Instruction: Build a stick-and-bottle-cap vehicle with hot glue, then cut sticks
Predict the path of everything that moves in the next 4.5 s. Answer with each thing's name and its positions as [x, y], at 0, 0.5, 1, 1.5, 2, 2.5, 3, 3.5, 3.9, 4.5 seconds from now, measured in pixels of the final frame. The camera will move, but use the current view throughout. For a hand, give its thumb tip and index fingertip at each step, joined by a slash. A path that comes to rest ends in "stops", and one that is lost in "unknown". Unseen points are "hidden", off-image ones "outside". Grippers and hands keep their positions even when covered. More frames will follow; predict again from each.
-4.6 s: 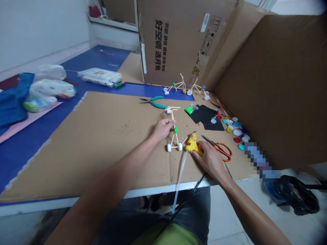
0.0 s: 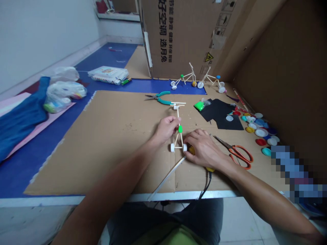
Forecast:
left hand: [181, 118]/[178, 126] [182, 118]/[178, 126] [182, 117]/[178, 126] [181, 118]/[178, 125] [181, 118]/[178, 126] [180, 117]/[178, 126] [180, 117]/[177, 126] [180, 117]/[178, 125] [177, 116]/[177, 123] [169, 117]/[168, 122]
right hand: [186, 151]/[185, 146] [185, 151]/[184, 146] [185, 150]/[184, 147] [185, 150]/[184, 147] [185, 150]/[183, 146] [185, 151]/[183, 146] [185, 150]/[183, 146] [182, 154]/[184, 146] [185, 149]/[187, 143] [202, 135]/[200, 138]

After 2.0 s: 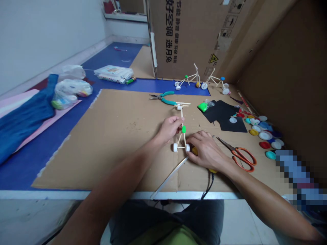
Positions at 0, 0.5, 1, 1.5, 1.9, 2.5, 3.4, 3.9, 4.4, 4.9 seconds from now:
left hand: [184, 118]/[181, 126] [184, 117]/[181, 126] [184, 117]/[181, 126] [184, 117]/[181, 125] [181, 117]/[180, 123] [173, 117]/[172, 121] [176, 126]/[177, 127] [180, 134]/[184, 126] [181, 133]/[184, 127] [180, 131]/[184, 128]
right hand: [188, 151]/[186, 146] [188, 151]/[186, 146] [188, 151]/[187, 146] [185, 154]/[187, 146] [188, 149]/[191, 143] [206, 135]/[203, 139] [187, 135]/[186, 126] [187, 135]/[185, 128] stops

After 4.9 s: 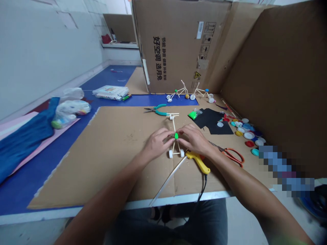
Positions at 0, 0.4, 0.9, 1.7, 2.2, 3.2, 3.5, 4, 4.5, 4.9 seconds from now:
left hand: [173, 138]/[176, 135] [173, 139]/[176, 135] [173, 139]/[175, 135] [170, 138]/[174, 135] [171, 143]/[173, 145] [170, 158]/[171, 153] stops
right hand: [178, 140]/[176, 136] [178, 140]/[176, 136] [178, 141]/[176, 135] [178, 141]/[176, 135] [183, 158]/[182, 150] [182, 156]/[182, 153] [182, 147]/[180, 147] [180, 144]/[181, 147] stops

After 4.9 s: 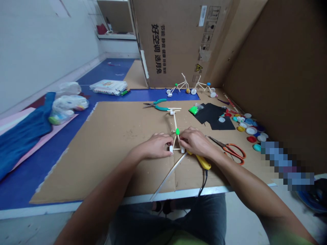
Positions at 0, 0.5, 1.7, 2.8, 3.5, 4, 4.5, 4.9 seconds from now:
left hand: [172, 154]/[172, 148] [172, 154]/[172, 148] [171, 153]/[172, 149] [171, 153]/[171, 149] [173, 153]/[172, 147] [175, 140]/[173, 143] [174, 140]/[173, 143] [172, 133]/[171, 137]
right hand: [180, 141]/[181, 144] [180, 141]/[181, 144] [180, 140]/[180, 143] [180, 140]/[180, 143] [180, 139]/[181, 143] [180, 140]/[181, 143] [181, 140]/[181, 143] [184, 125]/[184, 129]

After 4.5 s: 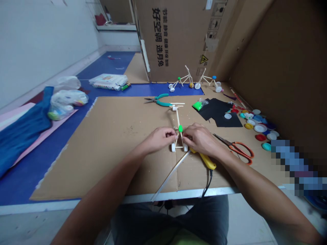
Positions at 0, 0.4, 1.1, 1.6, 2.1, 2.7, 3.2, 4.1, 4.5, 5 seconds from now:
stick tricycle with green seat and white cap wheels: [180, 129] [180, 130] [179, 127] [180, 128] [180, 128] [180, 127] [179, 122] [146, 107] stops
left hand: [177, 137]/[176, 140] [174, 130]/[174, 134] [177, 116]/[173, 120] [178, 117]/[175, 120] [176, 117]/[175, 120] [176, 116]/[174, 119] [164, 113]/[163, 117] [105, 110]/[108, 113] [103, 111]/[105, 113] [107, 111]/[110, 114]
right hand: [184, 137]/[184, 141] [188, 122]/[187, 126] [178, 115]/[184, 120] [176, 117]/[182, 122] [177, 117]/[181, 122] [176, 116]/[181, 121] [174, 112]/[180, 116] [147, 104]/[149, 105] [143, 106]/[144, 106] [145, 106]/[145, 106]

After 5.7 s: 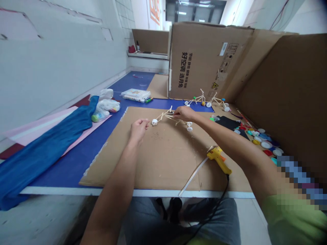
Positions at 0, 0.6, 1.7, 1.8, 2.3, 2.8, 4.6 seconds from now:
yellow hot glue gun: [217, 156] [217, 156] [217, 156] [217, 156] [217, 156] [218, 157] [232, 102]
left hand: [148, 120]/[149, 122] [149, 121]/[150, 123] [150, 121]/[150, 123] [150, 121]/[150, 123] [149, 120]/[150, 122] [198, 189]/[196, 192] outside/[52, 244]
right hand: [175, 117]/[174, 118] [175, 117]/[175, 117] [175, 118]/[174, 118] [175, 118]/[174, 118] [208, 132]/[210, 129] [217, 163]/[223, 163] [224, 104]/[220, 106]

